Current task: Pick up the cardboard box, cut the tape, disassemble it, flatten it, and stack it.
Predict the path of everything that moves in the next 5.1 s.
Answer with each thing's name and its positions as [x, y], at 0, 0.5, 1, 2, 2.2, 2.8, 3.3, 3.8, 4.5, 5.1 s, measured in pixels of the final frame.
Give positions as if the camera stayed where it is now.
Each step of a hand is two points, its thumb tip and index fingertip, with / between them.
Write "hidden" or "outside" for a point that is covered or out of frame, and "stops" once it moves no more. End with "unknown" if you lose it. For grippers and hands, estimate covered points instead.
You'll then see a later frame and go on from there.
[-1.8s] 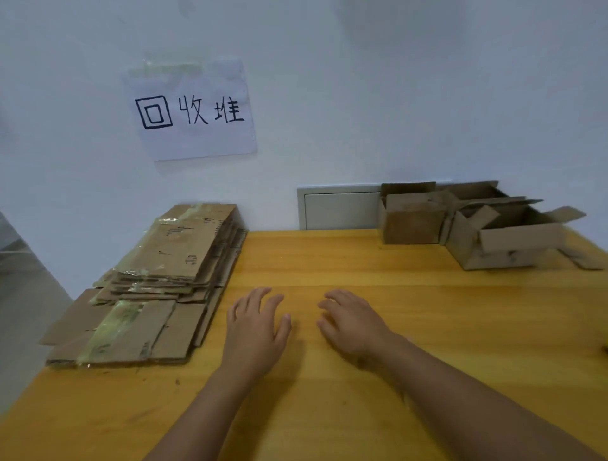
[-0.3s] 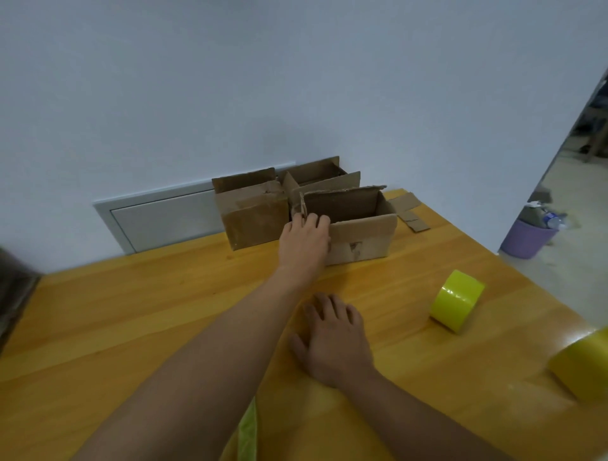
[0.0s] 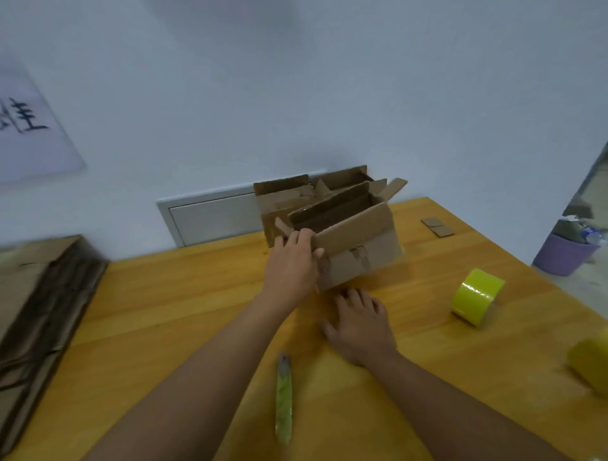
small taped cardboard box: [347, 236] [160, 342] [143, 388] [113, 433] outside outside outside outside outside outside
yellow utility knife: [284, 399] [283, 385] [273, 372] [227, 334] [217, 342] [228, 367] [183, 345] [181, 352] [186, 362] [195, 354]
left hand: [319, 245]/[314, 236] [124, 356]/[129, 358] [101, 409]/[112, 405] [115, 394]/[93, 353] [138, 453]/[134, 396] [153, 430]/[163, 389] [134, 432]/[155, 385] [137, 429]/[156, 381] [136, 431]/[158, 387] [156, 419]/[165, 381]
right hand: [322, 318]/[334, 301] [263, 402]/[265, 367] [269, 410]/[269, 401] [202, 381]/[214, 327] [183, 399]/[197, 332] [174, 399]/[190, 387] [147, 359]/[146, 339] [150, 366]/[146, 343] [154, 379]/[150, 363] [159, 375]/[158, 360]

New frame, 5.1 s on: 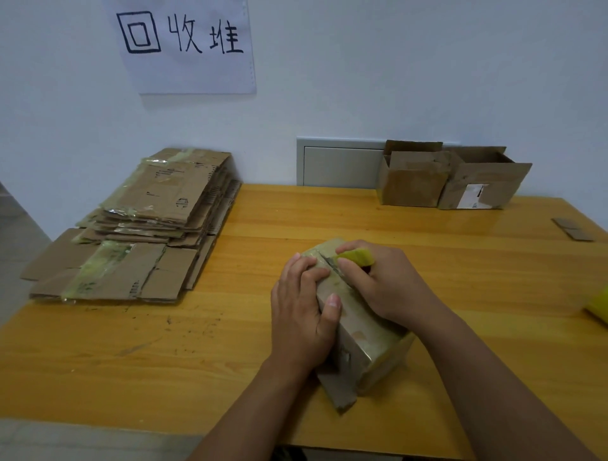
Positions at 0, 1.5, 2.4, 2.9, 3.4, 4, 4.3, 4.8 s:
small taped cardboard box: [355, 321] [352, 317] [338, 301] [337, 292] [339, 292] [341, 292] [332, 296] [331, 306]
yellow utility knife: [352, 258] [369, 266] [364, 252] [382, 270] [420, 305] [464, 312] [420, 316] [459, 288]
left hand: [332, 289]/[327, 270] [333, 289]/[325, 273] [341, 284]/[331, 268] [363, 303]/[339, 284] [361, 303]/[341, 286] [362, 303]/[342, 284] [358, 287]/[347, 262] [372, 291]/[393, 264]
right hand: [340, 258]/[333, 250] [352, 271]/[345, 263] [348, 256]/[350, 271] [364, 273]/[368, 287] [405, 304]/[387, 294] [450, 308]/[449, 273] [407, 308]/[405, 274] [465, 276]/[437, 270]

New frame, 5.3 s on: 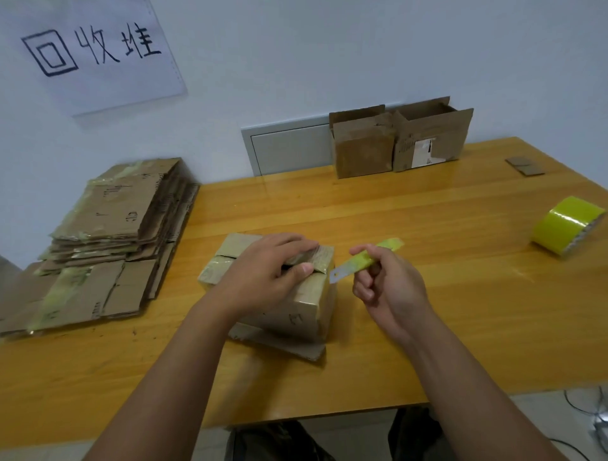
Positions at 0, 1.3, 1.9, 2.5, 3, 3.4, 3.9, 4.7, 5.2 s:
yellow utility knife: [365, 259] [356, 241] [367, 228] [364, 257] [356, 260] [361, 246] [395, 256] [376, 288] [402, 273]
left hand: [309, 262]/[318, 238] [309, 259]/[318, 240] [308, 255]/[319, 241] [308, 254]/[319, 242] [308, 254]/[319, 241] [305, 249]/[318, 242] [311, 267]/[318, 238] [305, 244]/[309, 243] [305, 262]/[304, 251]
right hand: [364, 248]/[349, 253] [352, 228]/[346, 223] [368, 219]/[364, 219] [361, 244]/[366, 251] [350, 250]/[361, 252] [358, 237]/[361, 234] [395, 252]/[392, 237] [360, 286]/[348, 270] [394, 269]/[383, 261]

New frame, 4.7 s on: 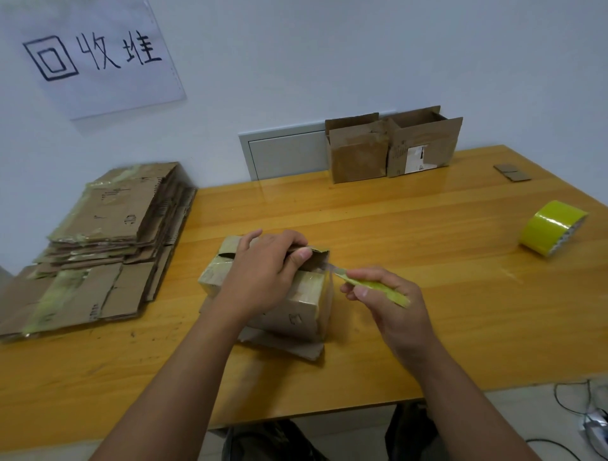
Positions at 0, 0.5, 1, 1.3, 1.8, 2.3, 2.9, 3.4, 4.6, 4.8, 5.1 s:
small taped cardboard box: [270, 293] [270, 294] [268, 294] [266, 296] [267, 293] [267, 292] [266, 293] [267, 294] [280, 301] [268, 306] [261, 302]
yellow utility knife: [372, 286] [397, 273] [371, 282] [375, 285] [367, 283] [364, 282] [367, 286] [369, 296] [349, 243] [342, 266] [344, 272]
left hand: [304, 245]/[308, 244] [304, 262]/[304, 252] [324, 296]/[305, 268] [330, 306]/[309, 264] [328, 303]/[312, 266] [325, 304]/[310, 263] [328, 305]/[310, 261] [327, 307]/[311, 259] [260, 274]/[278, 238] [262, 267]/[286, 238] [303, 276]/[318, 252]
right hand: [357, 285]/[346, 269] [390, 268]/[379, 261] [370, 278]/[360, 266] [372, 277]/[362, 272] [362, 276]/[353, 272] [362, 274]/[350, 271] [365, 276]/[354, 276] [368, 287]/[356, 288] [350, 247]/[347, 218] [344, 271]/[339, 244] [347, 278]/[343, 251]

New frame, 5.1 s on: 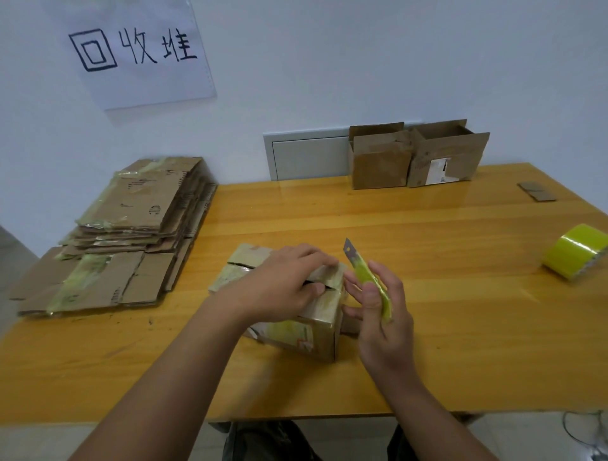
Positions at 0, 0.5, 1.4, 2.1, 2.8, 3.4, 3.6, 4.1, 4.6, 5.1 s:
small taped cardboard box: [281, 301] [282, 301] [280, 301] [280, 301] [283, 297] [283, 293] [283, 294] [287, 284] [277, 275] [278, 258]
yellow utility knife: [369, 278] [407, 289] [380, 294] [378, 266] [389, 268] [386, 296] [383, 297] [396, 279] [348, 278] [385, 290]
left hand: [325, 280]/[340, 257] [324, 273]/[332, 256] [324, 271]/[334, 256] [323, 254]/[311, 241] [316, 272]/[326, 265] [337, 329]/[323, 277] [336, 331]/[323, 273] [337, 323]/[321, 268] [293, 316]/[295, 290] [297, 282]/[293, 277]
right hand: [372, 285]/[369, 258] [396, 280]/[384, 281] [377, 298]/[364, 289] [379, 266]/[376, 258] [384, 270]/[378, 258] [380, 290]/[367, 282] [376, 292]/[366, 285] [394, 274]/[388, 250] [343, 279]/[341, 246] [393, 302]/[383, 271]

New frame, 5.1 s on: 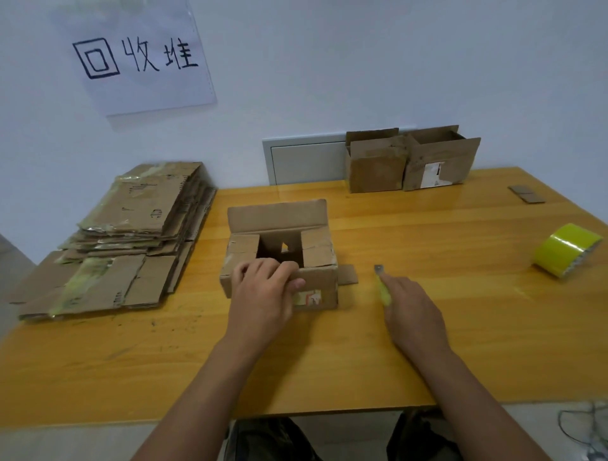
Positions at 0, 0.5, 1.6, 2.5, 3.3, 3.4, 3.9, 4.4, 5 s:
small taped cardboard box: [280, 259] [281, 258] [273, 283] [278, 286] [260, 298] [260, 298] [261, 295] [261, 287] [221, 227]
yellow utility knife: [384, 288] hidden [365, 291] stops
left hand: [298, 281]/[295, 276] [265, 262]/[219, 233] [244, 310]/[252, 304] [270, 281]/[256, 261] [256, 284]/[248, 264] [269, 290]/[247, 266] [248, 282]/[238, 273] [229, 285]/[207, 268] [191, 272]/[172, 259]
right hand: [391, 301]/[382, 271] [317, 246]/[324, 243] [314, 279]/[321, 273] [275, 266]/[277, 245] [287, 282]/[312, 271] [287, 285]/[317, 275] [303, 280]/[311, 274] [291, 290]/[290, 277] [248, 255]/[256, 242]

